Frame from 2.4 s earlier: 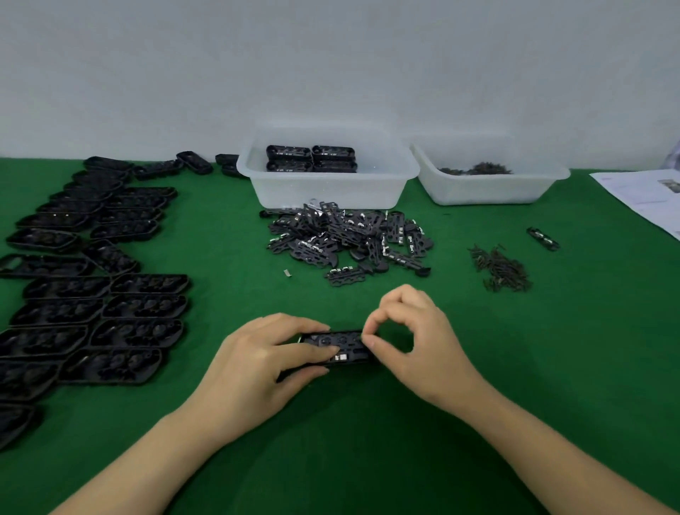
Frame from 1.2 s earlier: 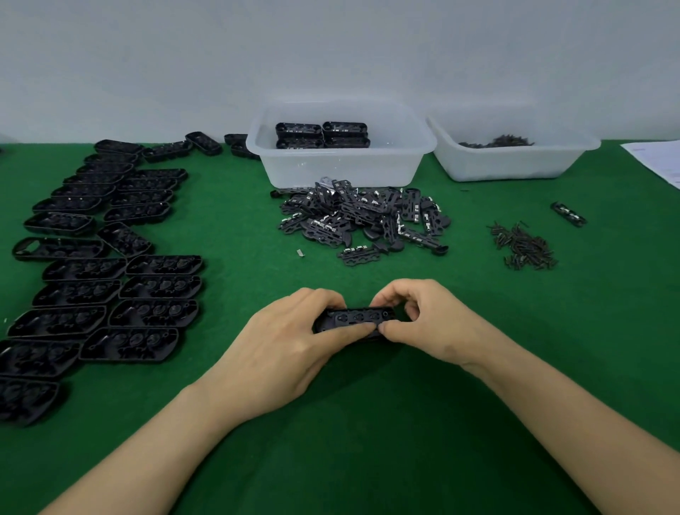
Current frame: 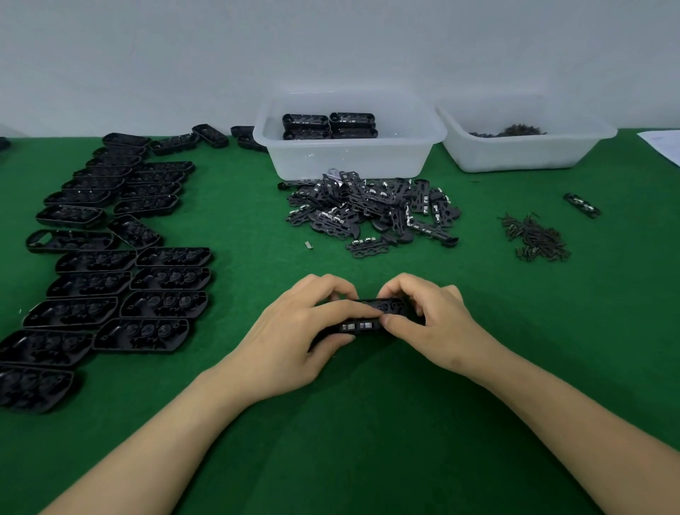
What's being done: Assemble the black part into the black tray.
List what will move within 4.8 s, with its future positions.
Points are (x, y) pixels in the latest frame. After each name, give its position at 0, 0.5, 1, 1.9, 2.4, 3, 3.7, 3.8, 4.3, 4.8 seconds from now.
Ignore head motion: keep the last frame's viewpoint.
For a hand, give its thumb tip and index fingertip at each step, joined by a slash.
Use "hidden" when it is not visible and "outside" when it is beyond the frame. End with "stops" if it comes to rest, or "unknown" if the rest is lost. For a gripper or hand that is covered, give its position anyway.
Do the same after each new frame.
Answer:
left hand: (351, 332)/(376, 307) (350, 333)/(368, 312) (344, 326)/(366, 309) (353, 326)/(375, 309) (352, 327)/(374, 311) (356, 332)/(371, 306) (354, 294)/(354, 286) (361, 297)/(354, 290) (364, 303)/(366, 301) (361, 303)/(365, 312)
right hand: (377, 311)/(376, 304) (378, 316)/(372, 302) (376, 309)/(373, 291) (521, 233)/(514, 232) (506, 212)/(507, 212) (409, 272)/(407, 281) (358, 308)/(350, 290) (354, 311)/(354, 294) (369, 297)/(371, 287) (389, 269)/(379, 298)

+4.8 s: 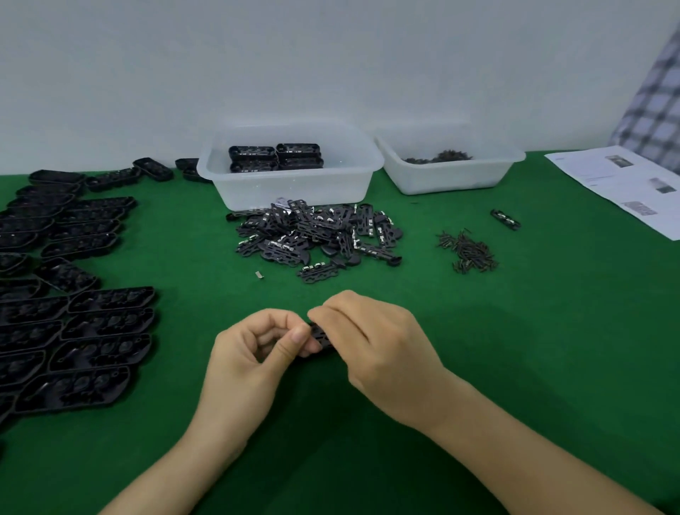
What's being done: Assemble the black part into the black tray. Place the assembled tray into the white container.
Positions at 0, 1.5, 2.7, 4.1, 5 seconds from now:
left hand: (307, 330)/(312, 339) (333, 339)/(333, 333) (323, 360)/(313, 323) unknown
right hand: (328, 296)/(326, 323) (323, 358)/(330, 325) (320, 342)/(327, 326) unknown

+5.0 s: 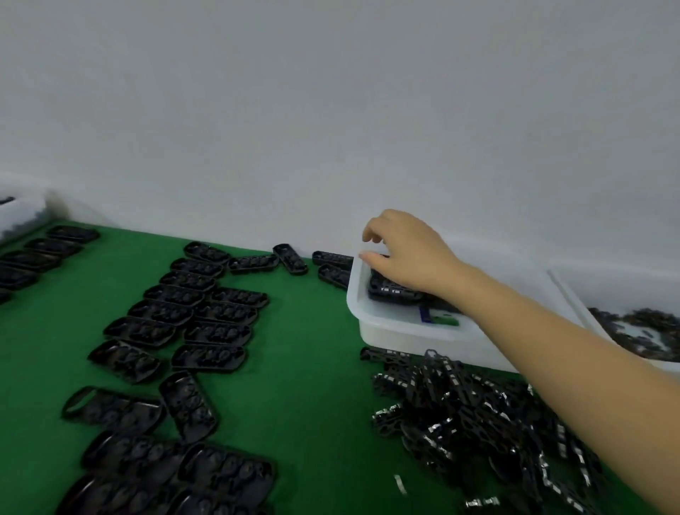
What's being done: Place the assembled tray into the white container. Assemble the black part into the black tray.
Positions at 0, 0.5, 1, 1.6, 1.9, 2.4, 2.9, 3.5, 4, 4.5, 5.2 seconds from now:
black plastic tray: (290, 258) hidden hidden outside outside outside outside outside outside outside outside
black slotted part with metal contacts: hidden hidden hidden hidden (440, 474) outside outside outside outside outside outside

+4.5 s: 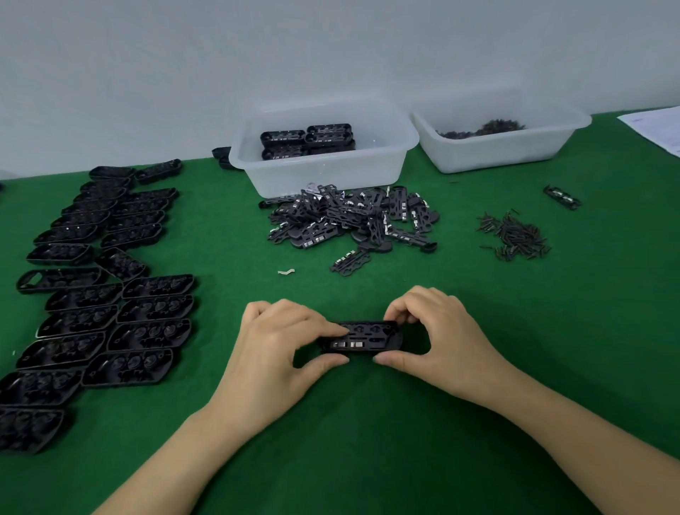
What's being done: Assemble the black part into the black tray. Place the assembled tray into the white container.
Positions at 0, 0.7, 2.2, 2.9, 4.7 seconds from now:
black slotted part with metal contacts: (360, 336) (363, 339) (362, 322) (365, 321) hidden
left hand: (355, 360)/(347, 333) (358, 355)/(369, 338) (349, 350)/(356, 332) (345, 349)/(354, 332) unknown
right hand: (368, 359)/(381, 325) (400, 307)/(404, 291) (363, 327)/(366, 328) (361, 329)/(366, 309) unknown

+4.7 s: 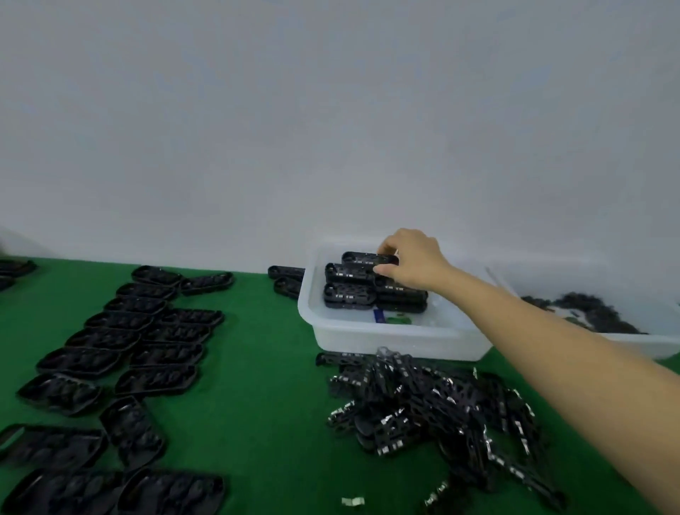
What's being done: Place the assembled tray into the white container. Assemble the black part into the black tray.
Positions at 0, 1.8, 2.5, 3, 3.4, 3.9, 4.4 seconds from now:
black plastic tray: (288, 288) hidden outside outside outside outside outside
black slotted part with metal contacts: (445, 503) (445, 503) (456, 502) outside outside outside outside

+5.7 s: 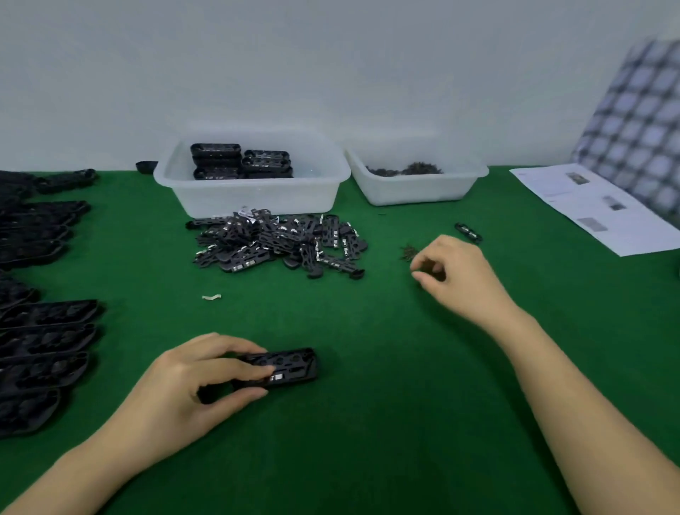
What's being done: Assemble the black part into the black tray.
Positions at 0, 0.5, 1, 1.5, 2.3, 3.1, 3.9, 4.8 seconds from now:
left hand: (265, 393)/(276, 373) (266, 394)/(277, 374) (289, 347)/(291, 323) (266, 341)/(268, 356) (281, 360)/(282, 356) (296, 370)/(298, 365) (277, 391)/(275, 350) (277, 390)/(277, 349)
right hand: (413, 273)/(412, 271) (418, 273)/(418, 270) (297, 338)/(287, 343) (291, 346)/(279, 340) (327, 328)/(331, 294) (286, 387)/(295, 354) (280, 372)/(295, 354) (276, 400)/(296, 359)

